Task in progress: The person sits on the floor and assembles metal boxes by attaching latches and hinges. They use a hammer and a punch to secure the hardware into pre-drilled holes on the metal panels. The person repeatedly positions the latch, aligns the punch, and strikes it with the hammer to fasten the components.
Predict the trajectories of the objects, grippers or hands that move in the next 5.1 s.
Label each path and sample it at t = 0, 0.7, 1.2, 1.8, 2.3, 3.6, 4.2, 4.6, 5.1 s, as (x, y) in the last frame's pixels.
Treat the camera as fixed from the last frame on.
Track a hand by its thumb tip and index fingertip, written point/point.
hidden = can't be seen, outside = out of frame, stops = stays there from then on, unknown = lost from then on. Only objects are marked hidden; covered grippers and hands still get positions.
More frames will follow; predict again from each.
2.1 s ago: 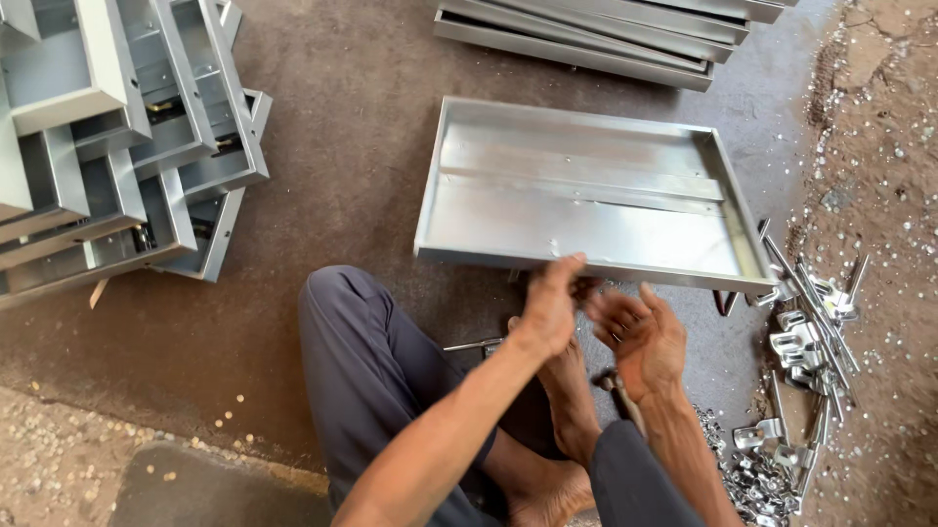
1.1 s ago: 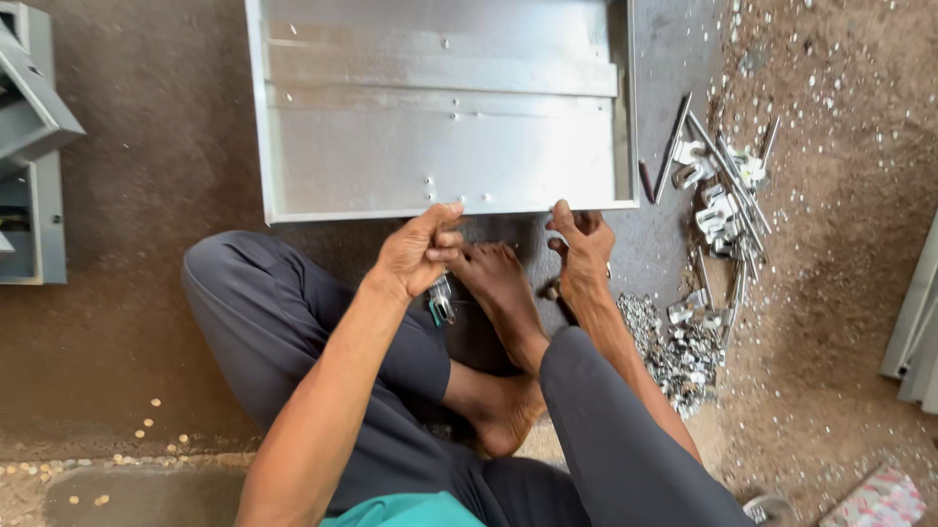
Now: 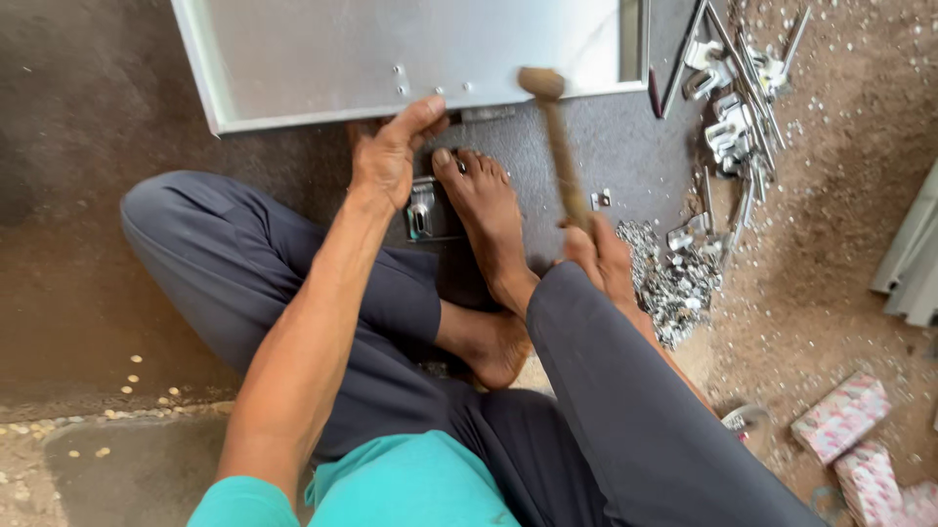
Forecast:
shallow sheet-metal tray panel: (418, 22) (424, 41) (452, 27) (508, 36) (513, 36) (431, 14) stops
wooden-handled hammer: (563, 158) (565, 141) (636, 64) (605, 124) (569, 136) (578, 204) (599, 256) stops
left hand: (433, 107)/(422, 92) (436, 123)/(416, 98) (420, 74)/(417, 82) (475, 109)/(444, 84) (470, 116)/(444, 88) (511, 145)/(497, 160) (596, 199)/(608, 178) (597, 212)/(594, 204) (605, 208)/(605, 206)
right hand: (575, 232)/(569, 222) (546, 209)/(551, 219) (561, 91)/(605, 60) (598, 193)/(595, 201) (584, 207)/(582, 217) (582, 260)/(598, 268) (662, 247)/(662, 244) (655, 232)/(657, 225) (623, 219)/(629, 210)

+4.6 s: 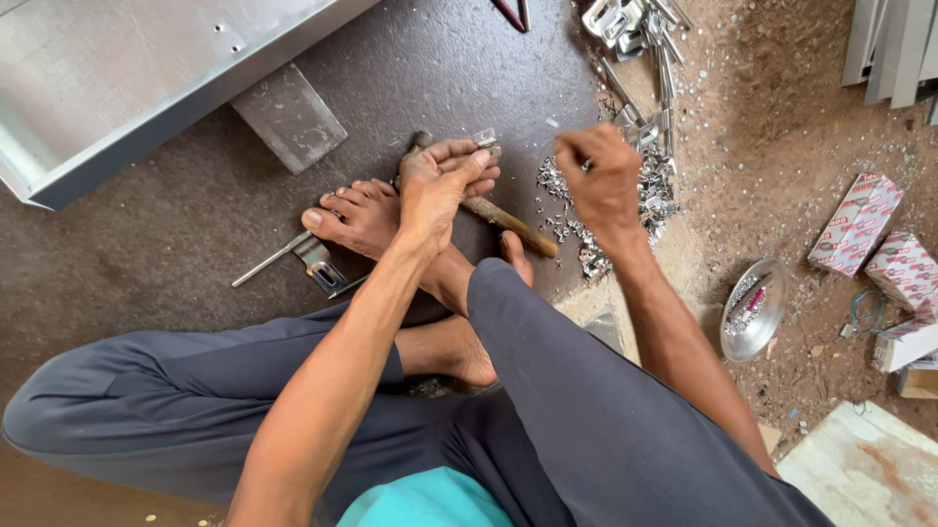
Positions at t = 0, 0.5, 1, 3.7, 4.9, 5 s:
shallow sheet-metal tray panel: (132, 59) (132, 59) (132, 59) outside (276, 46) (274, 51)
wooden-handled hammer: (491, 211) (491, 211) (491, 211) hidden hidden (427, 183)
small shiny metal catch plate: (485, 141) (485, 136) (467, 155) hidden hidden hidden
left hand: (481, 155)/(478, 146) (479, 153)/(481, 148) (455, 162)/(459, 155) unknown
right hand: (558, 142)/(559, 134) (498, 157)/(500, 145) (479, 150)/(478, 139) outside (381, 123)/(399, 101) (408, 131)/(424, 106)

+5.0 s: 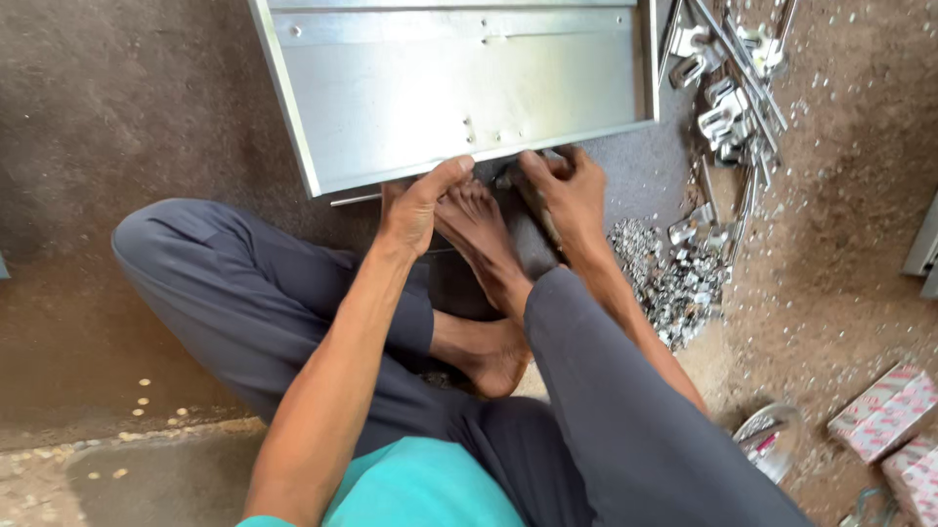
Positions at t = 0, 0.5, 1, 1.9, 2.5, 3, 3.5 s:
shallow sheet-metal tray panel: (462, 66) (469, 52) (480, 87) (473, 77) outside (494, 9) (489, 14)
wooden-handled hammer: (539, 212) (585, 260) (524, 174) (510, 179) (524, 192) (545, 211) (545, 211)
left hand: (465, 167)/(450, 142) (444, 168)/(438, 137) (452, 173)/(433, 142) (445, 166)/(425, 137) outside/(458, 17) (428, 80)/(429, 89) (315, 18)/(317, 47)
right hand: (532, 168)/(549, 155) (606, 292)/(604, 295) (548, 240)/(546, 247) (561, 243)/(566, 254) (453, 84)/(461, 67) (463, 118)/(477, 68) (549, 210)/(572, 179)

